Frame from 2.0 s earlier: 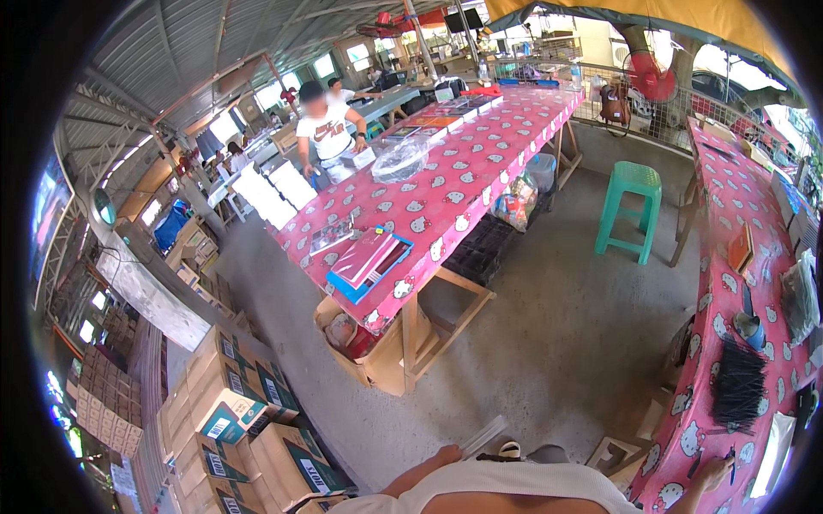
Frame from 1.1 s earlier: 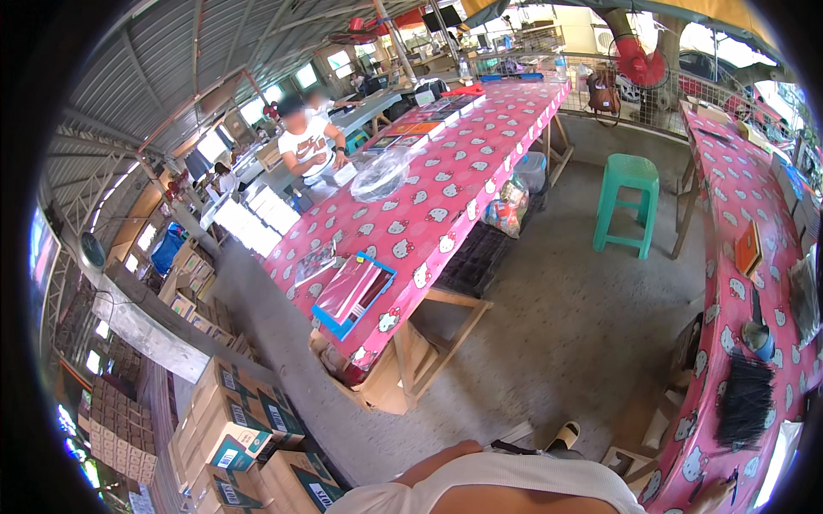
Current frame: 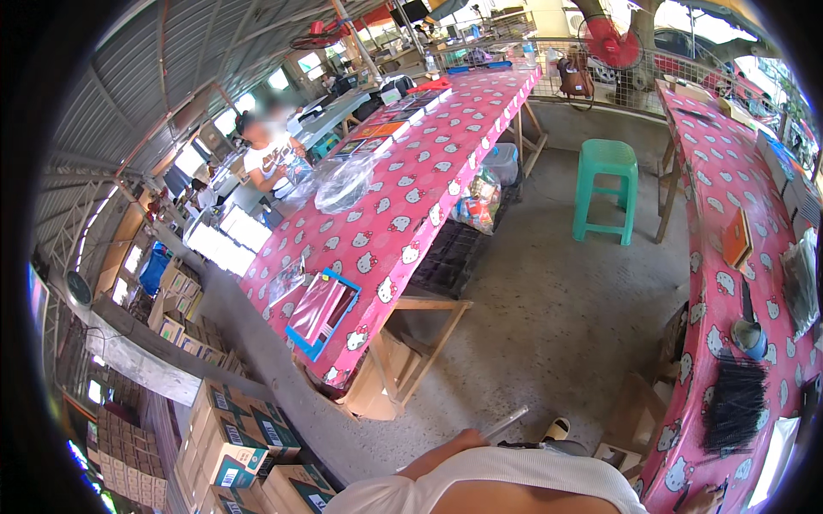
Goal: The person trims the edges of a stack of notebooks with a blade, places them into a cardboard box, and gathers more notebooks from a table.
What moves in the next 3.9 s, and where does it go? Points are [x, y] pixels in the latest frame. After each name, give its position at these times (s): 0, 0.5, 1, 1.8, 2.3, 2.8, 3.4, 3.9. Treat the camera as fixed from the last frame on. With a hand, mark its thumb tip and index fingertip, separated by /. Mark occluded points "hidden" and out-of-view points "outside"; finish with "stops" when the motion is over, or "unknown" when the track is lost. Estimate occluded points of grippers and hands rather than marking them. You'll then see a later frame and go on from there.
stack of clear plastic sleeves: [502, 425] [513, 385] [504, 356] [502, 430] [515, 459] [596, 487] hidden hidden
left hand: [487, 444]/[480, 438] [525, 387]/[519, 385] [451, 381]/[450, 363] [426, 387]/[435, 370] [464, 430]/[462, 394] [570, 440]/[573, 406] [576, 469]/[578, 458] [489, 511]/[490, 502]
right hand: [719, 478]/[725, 484] [670, 383]/[698, 358] [552, 378]/[553, 368] [568, 389]/[561, 395] [587, 457]/[582, 443] outside/[651, 497] unknown

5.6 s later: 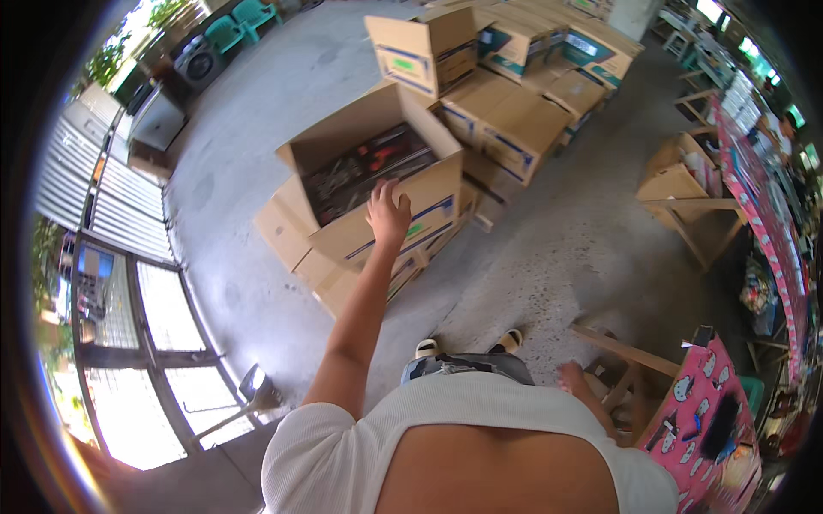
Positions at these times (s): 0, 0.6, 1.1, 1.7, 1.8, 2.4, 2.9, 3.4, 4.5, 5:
open cardboard box of notebooks: [373, 180] [375, 188] [369, 193] [377, 153] stops
stack of black spiral notebooks: [386, 150] [386, 150] [386, 150] [396, 148] [388, 149] [386, 143] [384, 142] [378, 115] [607, 162] [668, 296]
stack of black spiral notebooks: [411, 168] [411, 168] [411, 168] [411, 168] [411, 168] [411, 168] [411, 168] [411, 168] [411, 168] [415, 191]
left hand: [400, 195]/[393, 186] [407, 300]/[402, 283] [385, 297]/[387, 283] [388, 157]/[379, 147] [379, 163]/[372, 153] [384, 162]/[380, 162] [384, 159]/[383, 154] [374, 129]/[375, 127] [408, 170]/[400, 168] [421, 198]/[414, 197]
right hand: [552, 365]/[553, 366] [583, 237]/[528, 181] [444, 285]/[446, 262] [483, 281]/[494, 283] [484, 291]/[495, 294] [485, 272]/[497, 276] [469, 278]/[481, 280] [491, 204]/[497, 205] [626, 243]/[632, 224] [678, 318]/[687, 283]

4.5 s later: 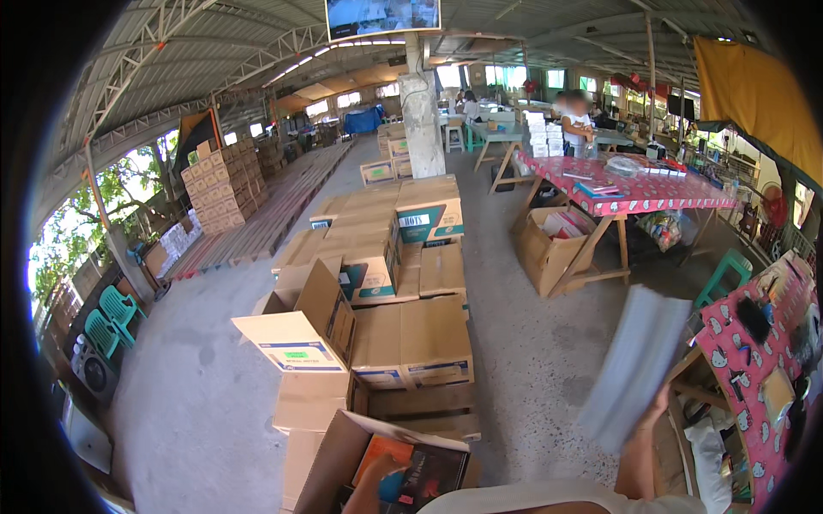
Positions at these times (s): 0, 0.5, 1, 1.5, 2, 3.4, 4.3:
stack of black spiral notebooks: [635, 366] [738, 401] [753, 422] [750, 421] [752, 442] [763, 366] [782, 304]
stack of black spiral notebooks: [435, 475] [444, 475] [442, 477] [443, 477] [441, 476] [609, 307] [671, 211]
left hand: [422, 462]/[407, 461] [446, 470]/[433, 469] [439, 474]/[426, 468] [441, 474]/[426, 468] [435, 474]/[431, 473] [589, 327]/[590, 330] [655, 213]/[657, 215]
right hand: [667, 384]/[653, 365] [736, 385]/[729, 369] [746, 395]/[741, 383] [747, 398]/[742, 384] [756, 409]/[750, 393] [767, 393]/[764, 392] [780, 315]/[784, 315]

